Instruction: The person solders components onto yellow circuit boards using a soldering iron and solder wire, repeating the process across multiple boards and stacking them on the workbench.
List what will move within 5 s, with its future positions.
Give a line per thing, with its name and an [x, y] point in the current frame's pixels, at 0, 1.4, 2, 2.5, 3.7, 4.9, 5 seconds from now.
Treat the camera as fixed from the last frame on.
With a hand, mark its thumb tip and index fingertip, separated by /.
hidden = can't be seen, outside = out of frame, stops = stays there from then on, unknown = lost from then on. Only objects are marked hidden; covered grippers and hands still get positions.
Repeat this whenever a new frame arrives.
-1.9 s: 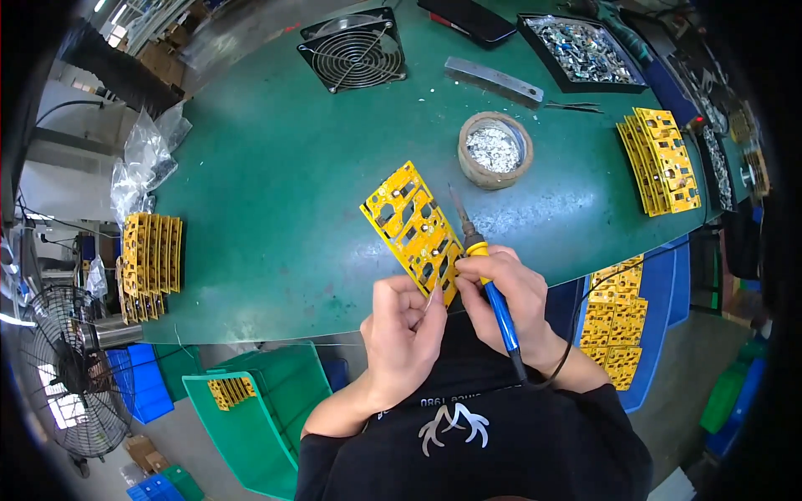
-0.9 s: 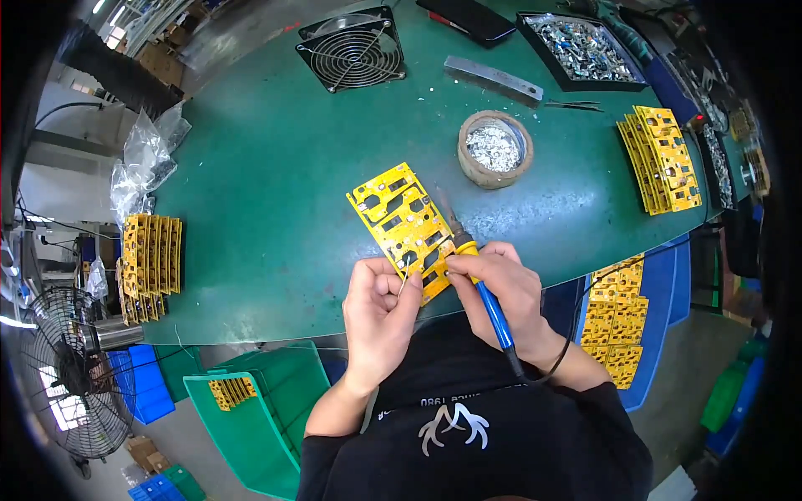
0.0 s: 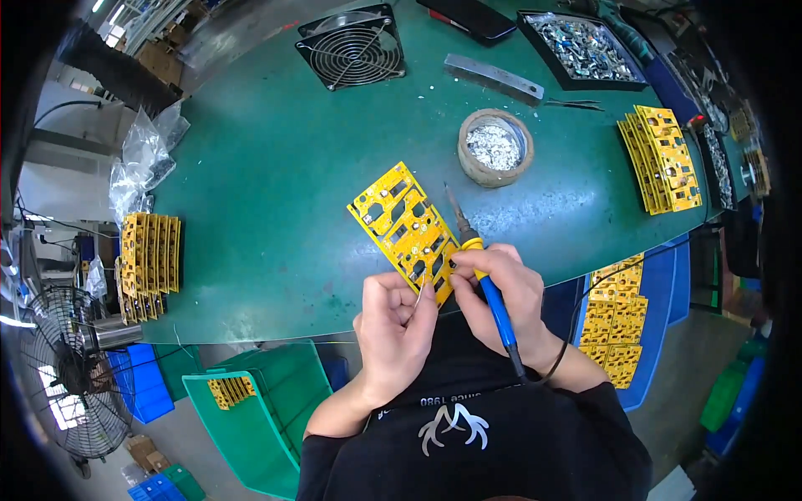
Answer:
blue and yellow soldering iron: [486, 282] [535, 256] [496, 331] [495, 329] [483, 338] [536, 274] [535, 278]
thin solder wire: [420, 294] [352, 268] [394, 280] [400, 273] [396, 267] [403, 201] [404, 206]
yellow circuit board: [406, 230] [390, 218] [390, 216] [390, 216] [390, 216] [418, 244] [416, 244]
left hand: [427, 289]/[408, 284] [366, 258]/[353, 248] [396, 292]/[393, 280] [405, 287]/[402, 276] [383, 289]/[395, 264] [399, 209]/[400, 191] [399, 210]/[401, 193]
right hand: [458, 278]/[459, 258] [510, 239]/[519, 207] [462, 319]/[464, 301] [461, 320]/[459, 305] [455, 324]/[450, 314] [507, 259]/[513, 237] [506, 260]/[512, 238]

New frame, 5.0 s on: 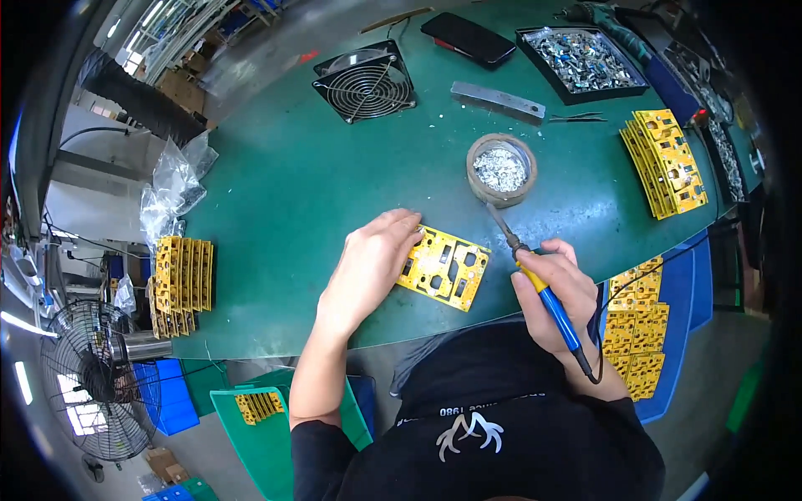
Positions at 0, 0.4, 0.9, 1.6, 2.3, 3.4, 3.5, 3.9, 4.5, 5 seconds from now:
blue and yellow soldering iron: [544, 291] [536, 298] [507, 317] [495, 312] [494, 317] [518, 350] [517, 350] [515, 349] [509, 349] [510, 355]
thin solder wire: [421, 229] [376, 282] [407, 275] [420, 266] [416, 264] [429, 303] [429, 302] [431, 303] [426, 302] [423, 300]
yellow circuit board: [432, 264] [419, 269] [415, 266] [413, 251] stops
left hand: [417, 233]/[418, 218] [387, 279]/[378, 278] [398, 281]/[398, 278] [424, 281]/[419, 267] [409, 303]/[408, 260] [425, 317]/[425, 303] [425, 316]/[425, 302] [429, 316]/[429, 304] [422, 317]/[422, 299] [401, 327]/[421, 296]
right hand: [516, 275]/[520, 254] [508, 283]/[511, 265] [474, 309]/[474, 283] [463, 307]/[461, 284] [462, 311]/[461, 290] [488, 340]/[484, 328] [487, 340]/[483, 328] stops

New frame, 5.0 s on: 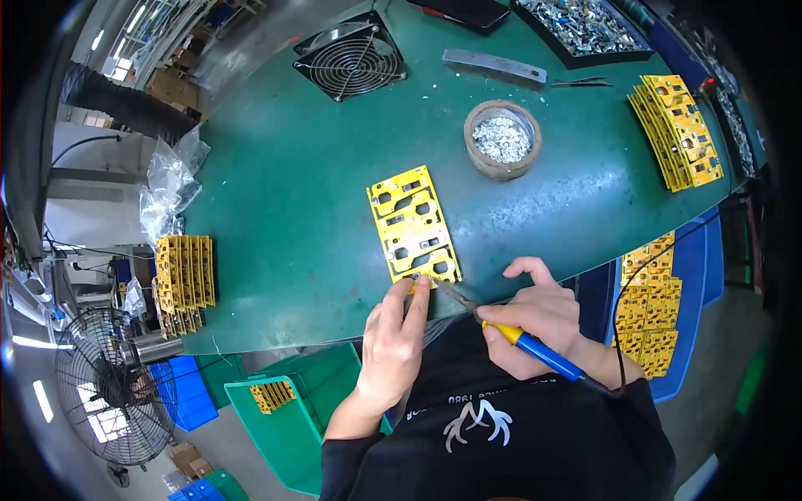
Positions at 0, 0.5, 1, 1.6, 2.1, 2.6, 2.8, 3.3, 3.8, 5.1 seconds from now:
blue and yellow soldering iron: [520, 339] [561, 271] [481, 275] [724, 183] [722, 172] [720, 162] [705, 166] [678, 172] [604, 219] [558, 266]
thin solder wire: [427, 282] [473, 290] [407, 285] [395, 284] [312, 276] [224, 297] [225, 294] [275, 311] hidden hidden
yellow circuit board: [414, 229] [426, 233] [434, 239] [693, 115] [691, 113] [689, 111] [690, 111] [692, 124] stops
yellow circuit board: [165, 273] [165, 273] [165, 273] [165, 273] [165, 273] [165, 273] [165, 273] [175, 267] [217, 259] [199, 278]
stack of yellow circuit boards: [188, 272] [188, 272] [188, 272] [188, 272] [188, 272] [188, 272] [188, 272] [195, 264] [244, 254] [251, 258]
left hand: [406, 310]/[425, 277] [466, 302]/[468, 279] [403, 296]/[401, 297] [388, 290]/[392, 293] [315, 287]/[314, 286] [226, 294]/[221, 299] [227, 288]/[228, 286] [237, 285]/[235, 281] [291, 289]/[288, 281] [246, 293]/[198, 293]
right hand: [492, 326]/[485, 315] [523, 261]/[525, 237] [456, 293]/[458, 225] [693, 166]/[728, 139] unknown

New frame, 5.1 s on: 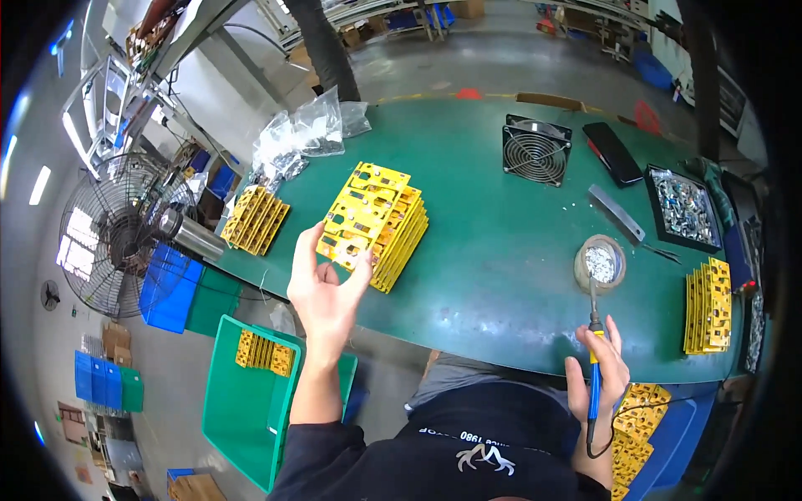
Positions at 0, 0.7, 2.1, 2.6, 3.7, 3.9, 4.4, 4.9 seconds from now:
blue and yellow soldering iron: [595, 363] [544, 362] [596, 342] [571, 367] [560, 369] [556, 370] [572, 378] [560, 397]
thin solder wire: hidden [475, 361] [515, 311] [514, 308] [508, 306] [507, 306] [503, 321] [500, 337]
yellow circuit board: [362, 215] [523, 313] [517, 311] [511, 311] [511, 311] [511, 311] [510, 294] [510, 291]
left hand: [365, 256]/[321, 226] [496, 375]/[478, 330] [507, 318]/[511, 309] [505, 322]/[512, 311] [494, 328]/[507, 306] [482, 336]/[505, 305] [494, 312]/[505, 289] [491, 346]/[498, 335]
right hand: [572, 360]/[585, 333] [525, 362]/[540, 333] [581, 333]/[601, 307] [550, 354]/[563, 333] [541, 358]/[547, 341] [539, 359]/[546, 343] [553, 365]/[560, 349] [541, 381]/[546, 369]

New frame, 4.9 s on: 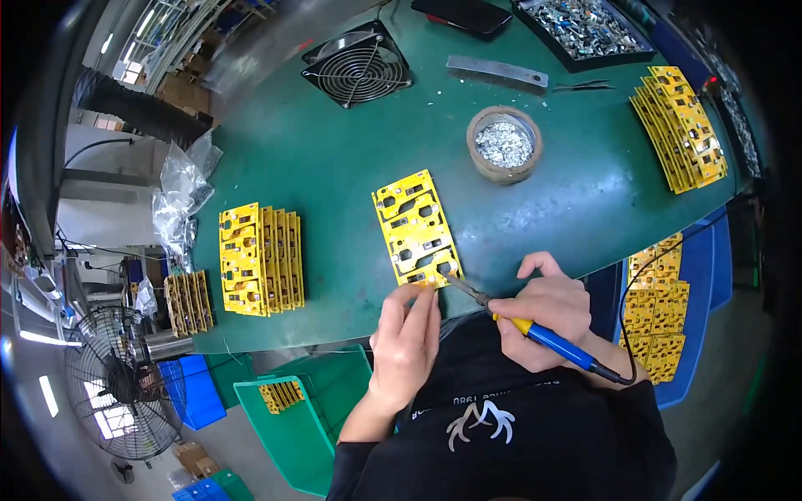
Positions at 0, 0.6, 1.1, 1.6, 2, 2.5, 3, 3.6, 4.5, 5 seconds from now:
blue and yellow soldering iron: [531, 329] [522, 329] [517, 329] [520, 331] [542, 319] [519, 329] [547, 317] [564, 301] [559, 296] [540, 315]
thin solder wire: [434, 287] [434, 282] [432, 281] [433, 280] [431, 278] [429, 276] [409, 263] [467, 286] [419, 286] [432, 263]
yellow circuit board: [417, 232] [417, 232] [417, 232] [411, 230] [414, 230] [414, 230] [414, 230] [434, 249] [442, 259] [440, 258]
left hand: [432, 300]/[429, 287] [432, 298]/[433, 284] [425, 303]/[429, 280] [417, 313]/[428, 275] [415, 309]/[428, 271] [419, 305]/[425, 274] [403, 283]/[406, 263] [462, 299]/[460, 285] [410, 296]/[409, 286] [423, 277]/[423, 266]
right hand: [502, 316]/[495, 309] [494, 315]/[487, 308] [491, 316]/[484, 309] [494, 318]/[487, 312] [517, 306]/[506, 296] [493, 315]/[486, 308] [522, 304]/[513, 291] [534, 288]/[528, 270] [528, 282]/[526, 263] [513, 299]/[509, 283]

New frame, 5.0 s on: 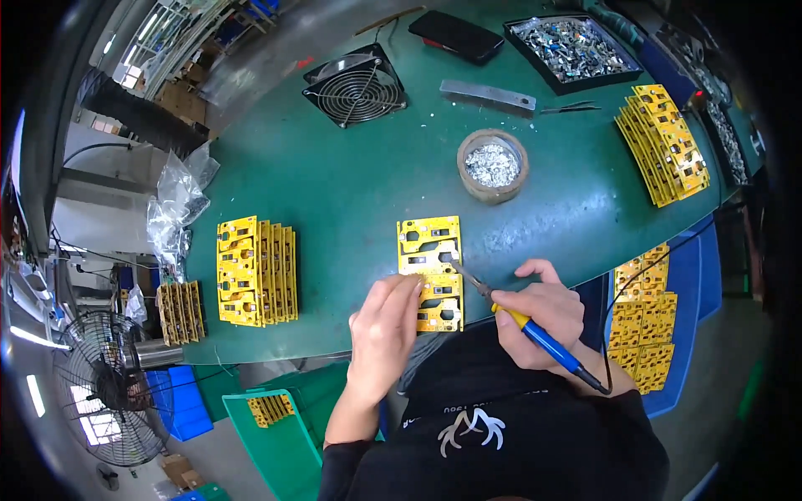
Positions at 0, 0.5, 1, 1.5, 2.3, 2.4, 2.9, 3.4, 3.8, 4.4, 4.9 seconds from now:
blue and yellow soldering iron: [526, 326] [512, 330] [503, 330] [501, 335] [520, 334] [517, 336] [512, 328] [508, 325] [508, 330] [521, 327] [532, 322]
yellow circuit board: [430, 273] [430, 272] [430, 272] [430, 272] [410, 236] stops
left hand: [413, 292]/[413, 281] [426, 286]/[429, 271] [428, 285]/[429, 268] [422, 298]/[427, 269] [410, 279]/[407, 266] [417, 298]/[414, 281] [427, 300]/[425, 287] [423, 302]/[423, 284] [414, 309]/[421, 281] [422, 303]/[418, 291] [416, 309]/[423, 289]
right hand: [500, 312]/[496, 296] [488, 316]/[482, 301] [481, 316]/[476, 302] [481, 321]/[475, 308] [495, 318]/[488, 305] [492, 322]/[484, 311] [487, 320]/[479, 309] [482, 320]/[474, 309] [484, 322]/[476, 312] [492, 318]/[484, 308] [503, 312]/[495, 301]

